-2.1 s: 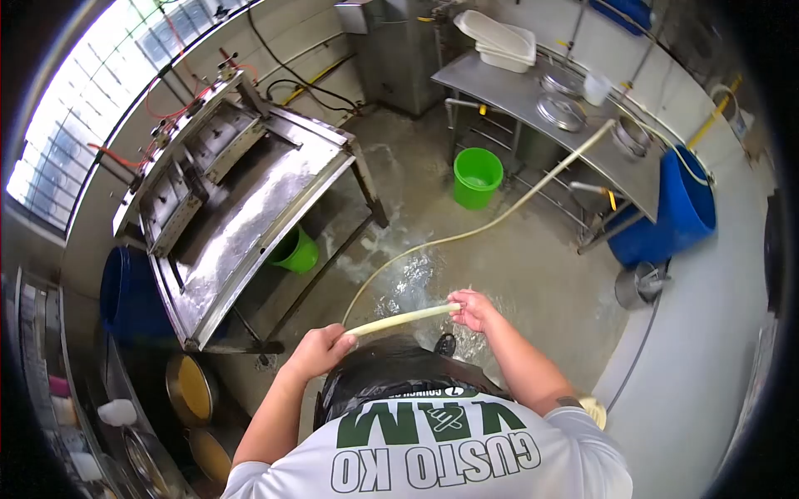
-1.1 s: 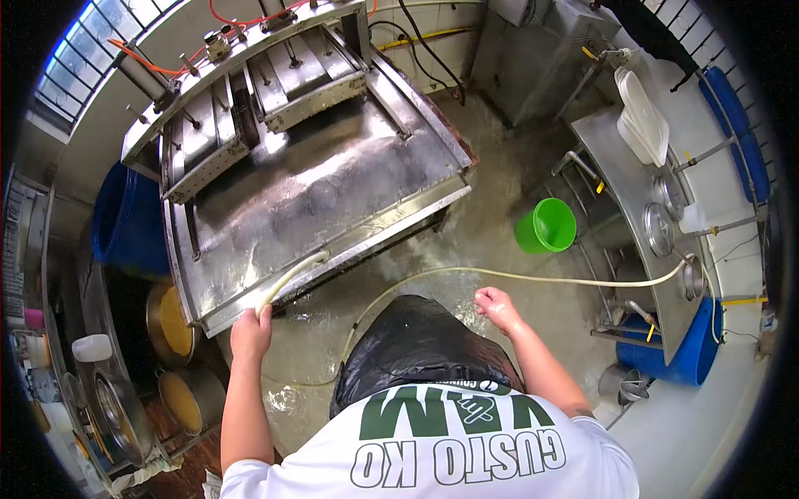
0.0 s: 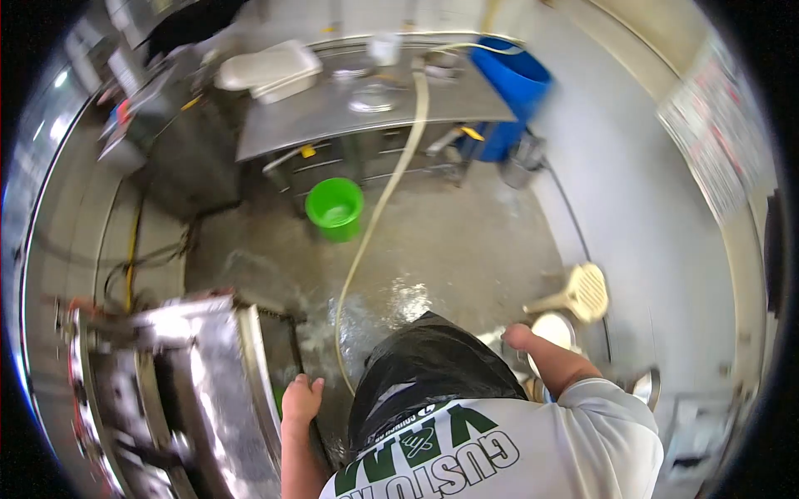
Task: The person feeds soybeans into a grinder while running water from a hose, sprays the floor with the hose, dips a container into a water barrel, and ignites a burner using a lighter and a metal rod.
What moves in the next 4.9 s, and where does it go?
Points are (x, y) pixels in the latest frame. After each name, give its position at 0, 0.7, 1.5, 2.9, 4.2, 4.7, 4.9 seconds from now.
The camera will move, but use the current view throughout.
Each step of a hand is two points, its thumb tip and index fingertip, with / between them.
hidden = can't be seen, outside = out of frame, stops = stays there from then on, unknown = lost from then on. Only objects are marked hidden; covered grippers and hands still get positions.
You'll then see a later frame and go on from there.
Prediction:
left hand: (320, 380)/(307, 384) (498, 384)/(486, 385) (607, 416)/(604, 408) (617, 424)/(628, 403) (548, 420)/(542, 420) (501, 417)/(488, 414) (470, 407)/(456, 405)
right hand: (504, 342)/(506, 339) (538, 428)/(534, 434) (639, 438)/(630, 441) unknown

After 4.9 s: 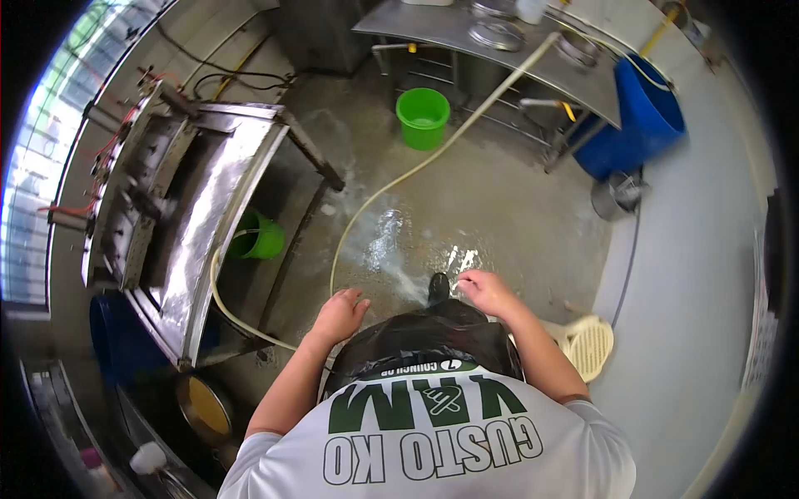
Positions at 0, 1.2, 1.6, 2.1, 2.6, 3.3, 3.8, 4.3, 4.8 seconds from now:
cream water hose: (340, 247) (238, 229) (292, 174) (334, 199) (405, 217) (409, 220) (419, 215) (459, 170) (495, 120)
left hand: (366, 302)/(358, 292) (243, 254)/(254, 261) (309, 202)/(307, 216) (285, 278)/(283, 285) (334, 274)/(333, 297) (322, 297)/(324, 318) (317, 277)/(320, 302) (347, 244)/(342, 270) (374, 196)/(363, 218)
right hand: (458, 287)/(458, 283) (292, 156)/(292, 152) (236, 106)/(234, 110) (345, 100)/(344, 104) (333, 90)/(322, 90) (326, 97)/(323, 98) (340, 97)/(334, 96) (388, 17)/(382, 15) (433, 8)/(428, 3)

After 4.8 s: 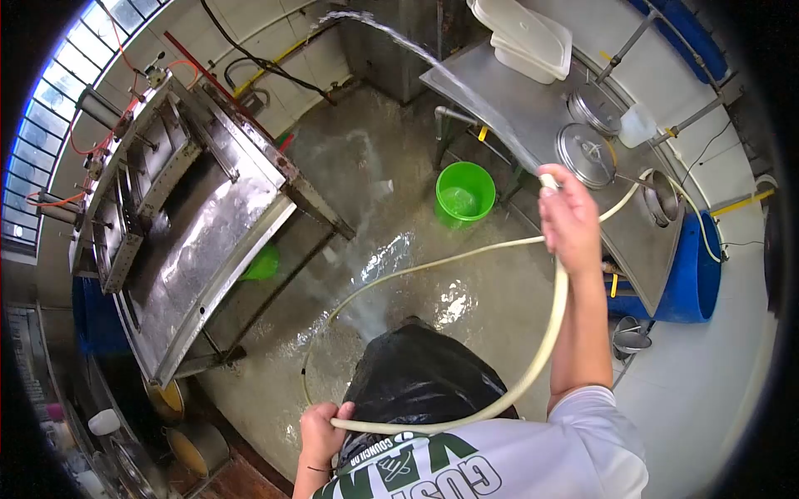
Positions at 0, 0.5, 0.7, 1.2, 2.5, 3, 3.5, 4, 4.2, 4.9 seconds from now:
cream water hose: (512, 395) (435, 377) (422, 391) (398, 412) (385, 422) (419, 391) (440, 358) (411, 272) (398, 244) (398, 197)
left hand: (353, 408)/(336, 424) (336, 408)/(325, 424) (331, 415)/(321, 429) (312, 430)/(304, 444) (301, 442)/(297, 456) (327, 419)/(317, 432) (342, 370)/(328, 387) (311, 275)/(302, 296) (301, 245)/(292, 267) (306, 210)/(294, 236)
right hand: (543, 192)/(539, 172) (484, 250)/(481, 247) (477, 264)/(472, 261) (438, 315)/(435, 313) (408, 311)/(405, 311) (471, 283)/(469, 280) (469, 261)/(466, 259) (465, 198)/(461, 196) (442, 178)/(439, 179) (428, 130)/(426, 134)

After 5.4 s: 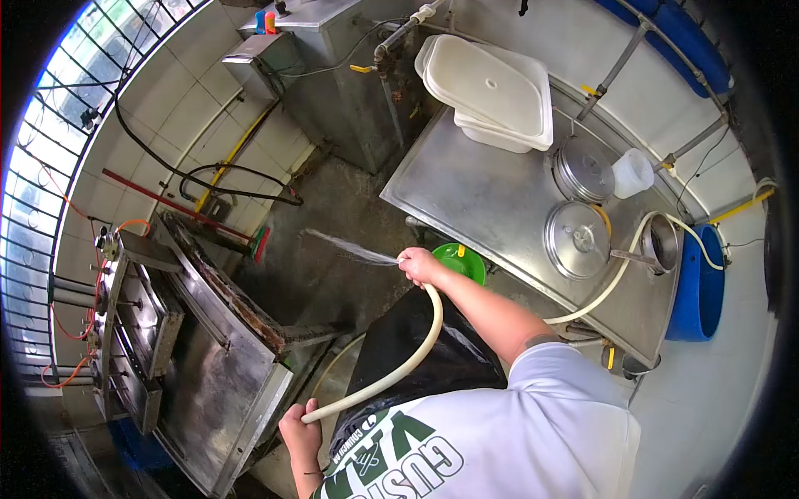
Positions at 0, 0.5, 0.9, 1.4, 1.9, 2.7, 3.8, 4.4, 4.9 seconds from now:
cream water hose: (397, 373) (402, 379) (394, 385) (388, 381) (386, 381) (385, 388) (398, 368) (402, 370) (417, 357)
left hand: (314, 400)/(307, 422) (315, 410)/(311, 430) (314, 421)/(312, 440) (312, 425)/(312, 444) (312, 427)/(312, 445) (310, 428)/(311, 447) (317, 416)/(317, 434) (321, 417)/(320, 435) unknown
right hand: (400, 264)/(398, 263) (396, 272)/(394, 270) (380, 281)/(378, 280) (377, 261)/(375, 261) (374, 255)/(372, 254) (360, 265)/(359, 266) (394, 213)/(391, 211) (396, 214)/(392, 213) (400, 222)/(398, 220)

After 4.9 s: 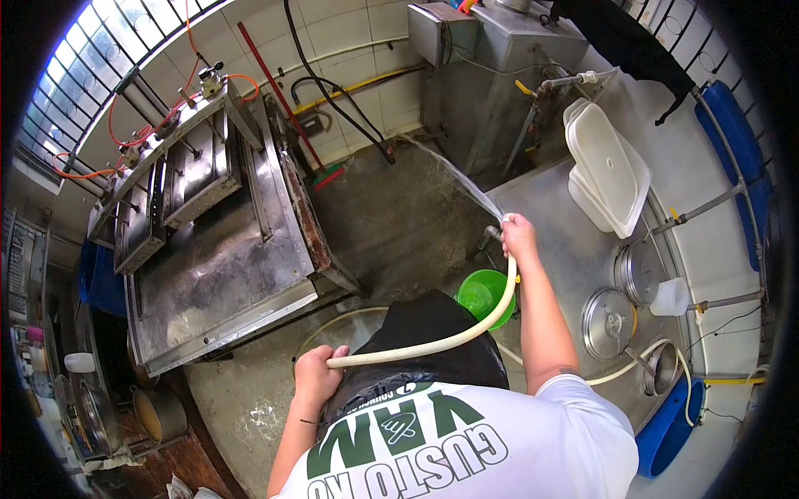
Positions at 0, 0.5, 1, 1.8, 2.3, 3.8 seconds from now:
cream water hose: (449, 342) (426, 359) (429, 367) (443, 344) (432, 351) (289, 440)
right hand: (504, 223)/(501, 221) (458, 285)/(455, 283) (453, 275)/(450, 274) (411, 191)/(405, 190) (411, 177)/(407, 171) (228, 357)/(229, 350)

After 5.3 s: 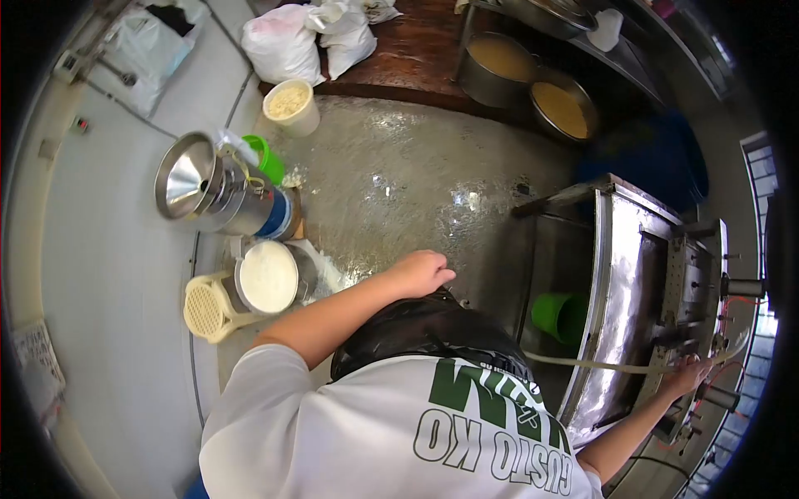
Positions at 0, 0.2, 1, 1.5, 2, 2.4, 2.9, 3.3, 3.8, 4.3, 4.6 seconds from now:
cream water hose: (599, 366) (591, 405) (594, 360) (603, 345) (564, 365) hidden hidden hidden hidden hidden hidden
white plastic jug scoop: (605, 30) (605, 30) (605, 30) (605, 30) (605, 30) (605, 30) (605, 30) (606, 29) (646, 64) (688, 169) (666, 195)
left hand: (453, 279)/(441, 275) (438, 254)/(429, 251) (496, 205)/(488, 201) (581, 184)/(574, 181) (556, 110)/(547, 110) (539, 56)/(534, 54) (600, 37)/(598, 24) (591, 34)/(586, 29) (586, 28)/(582, 25) (586, 32)/(579, 26) (582, 29)/(576, 24)
right hand: (704, 357)/(708, 353) (683, 380)/(694, 367) (581, 370)/(584, 371) (596, 359)/(586, 358) (579, 347)/(570, 354) (624, 246)/(630, 252) (628, 93)/(630, 95) (618, 23)/(626, 29) (668, 59)/(667, 63) (686, 157)/(689, 162) (664, 176)/(664, 179)

